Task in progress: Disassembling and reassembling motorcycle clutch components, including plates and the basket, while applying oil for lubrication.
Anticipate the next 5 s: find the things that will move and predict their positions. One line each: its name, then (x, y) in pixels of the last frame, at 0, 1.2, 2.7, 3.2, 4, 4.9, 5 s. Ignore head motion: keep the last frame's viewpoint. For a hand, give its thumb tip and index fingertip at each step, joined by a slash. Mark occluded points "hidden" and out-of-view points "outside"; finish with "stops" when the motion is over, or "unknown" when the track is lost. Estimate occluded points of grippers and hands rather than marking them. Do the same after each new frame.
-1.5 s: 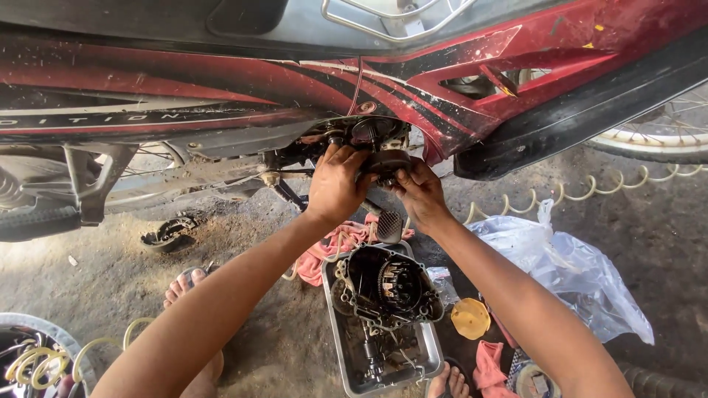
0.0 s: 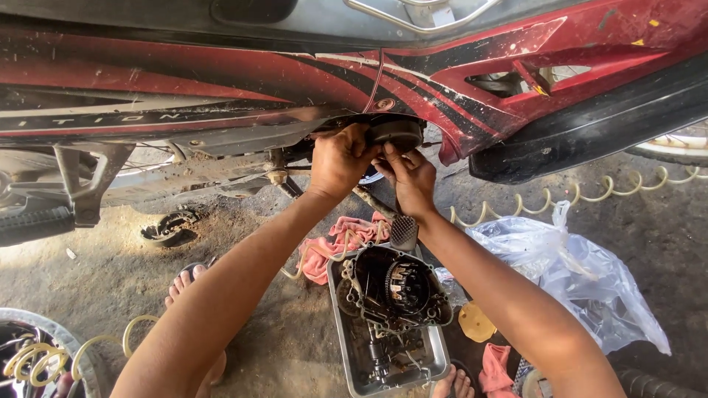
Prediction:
left hand: (382, 150)/(357, 155) (379, 146)/(355, 152) (368, 150)/(351, 150) (378, 146)/(358, 147) (372, 144)/(356, 150) (381, 145)/(365, 139) (372, 147)/(360, 137)

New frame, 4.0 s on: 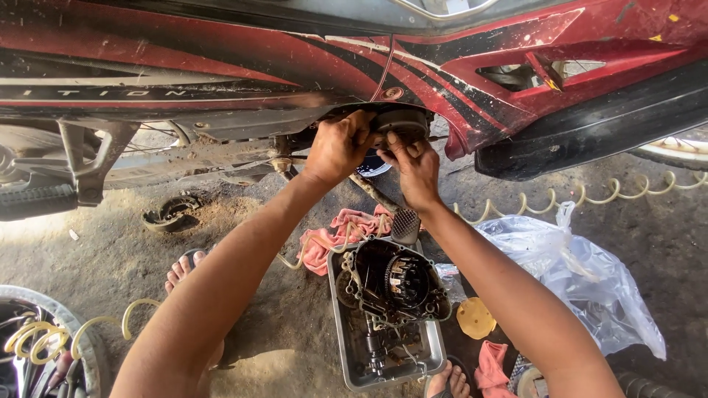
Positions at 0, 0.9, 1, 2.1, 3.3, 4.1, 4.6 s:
left hand: (379, 136)/(362, 141) (388, 137)/(372, 130) (379, 138)/(367, 128) (388, 140)/(370, 130) (385, 138)/(374, 124) (379, 142)/(362, 137) (378, 144)/(364, 134)
right hand: (390, 128)/(392, 140) (405, 127)/(388, 137) (404, 128)/(388, 140) (401, 148)/(389, 157) (400, 146)/(387, 151) (402, 142)/(394, 144) (399, 148)/(390, 151)

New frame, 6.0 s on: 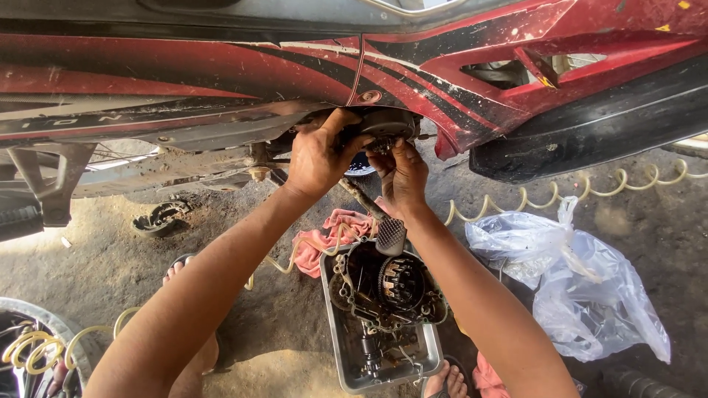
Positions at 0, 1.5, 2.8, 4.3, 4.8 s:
left hand: (369, 140)/(360, 121) (360, 136)/(357, 121) (366, 137)/(349, 127) stops
right hand: (402, 140)/(395, 146) (401, 131)/(396, 141) (401, 93)/(378, 113) (399, 94)/(373, 111) (397, 93)/(364, 119)

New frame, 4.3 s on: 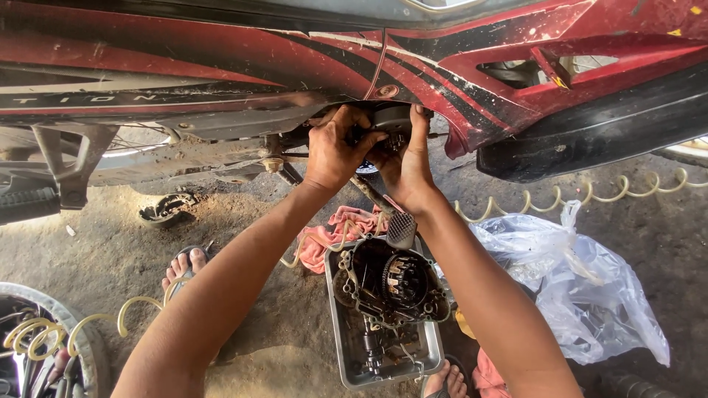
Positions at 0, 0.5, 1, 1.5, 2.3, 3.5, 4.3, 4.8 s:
right hand: (421, 96)/(390, 112) (420, 96)/(381, 120) (404, 103)/(389, 120) (403, 100)/(389, 120) (413, 101)/(390, 119) (422, 134)/(416, 146) (421, 131)/(421, 141) (416, 133)/(420, 140)

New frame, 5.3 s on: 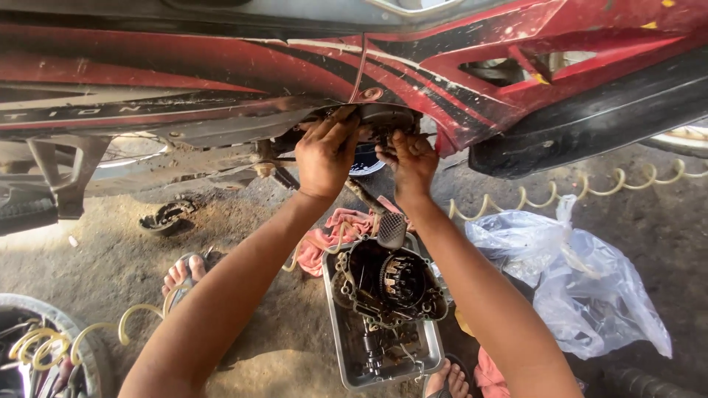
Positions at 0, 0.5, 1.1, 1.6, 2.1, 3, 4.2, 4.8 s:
round metal clutch drum: (387, 121) (400, 132) (389, 134) (387, 131) (392, 128) (395, 127) (401, 77) (401, 77)
left hand: (360, 125)/(360, 121) (359, 139)/(360, 138) (303, 301)/(308, 296) (300, 307)/(303, 305) (299, 312)/(304, 311) (298, 317)/(302, 317) (302, 324)/(305, 316) (325, 364)/(331, 364)
right hand: (401, 132)/(403, 141) (392, 119)/(402, 136) (380, 130)/(394, 134) (389, 120)/(390, 131) (380, 126)/(405, 133) (410, 120)/(397, 134) (397, 297)/(405, 297) (488, 395)/(495, 393)

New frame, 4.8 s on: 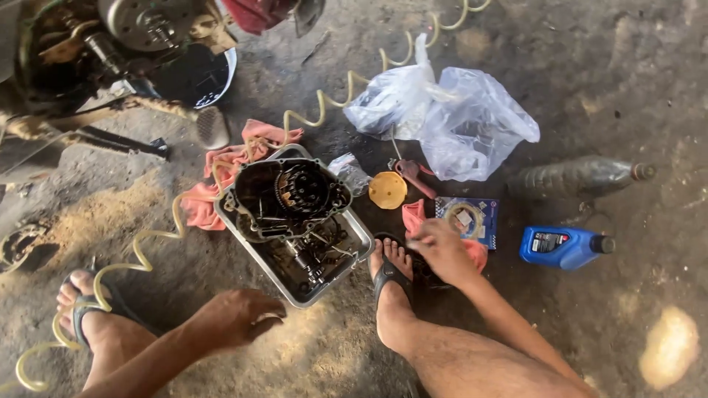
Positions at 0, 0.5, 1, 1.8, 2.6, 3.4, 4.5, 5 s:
pink cloth rag: (459, 248) (455, 259) (457, 235) (457, 236) (445, 239) (437, 245) stops
small metal bushing: hidden hidden hidden hidden (444, 248) (448, 239) (454, 244) (468, 213)
left hand: (275, 319)/(282, 315) (444, 290)/(441, 278) (452, 239)/(452, 240) (461, 242)/(454, 241) (446, 236)/(446, 247) (438, 233)/(435, 235) (428, 224)/(432, 228) (446, 252)/(442, 250)
right hand: (414, 247)/(418, 242) (477, 257)/(475, 256) (468, 242)/(467, 241) (452, 252)/(452, 248) (440, 254)/(447, 240) (443, 245)/(450, 237) (442, 247)/(454, 237) (458, 223)/(471, 214)

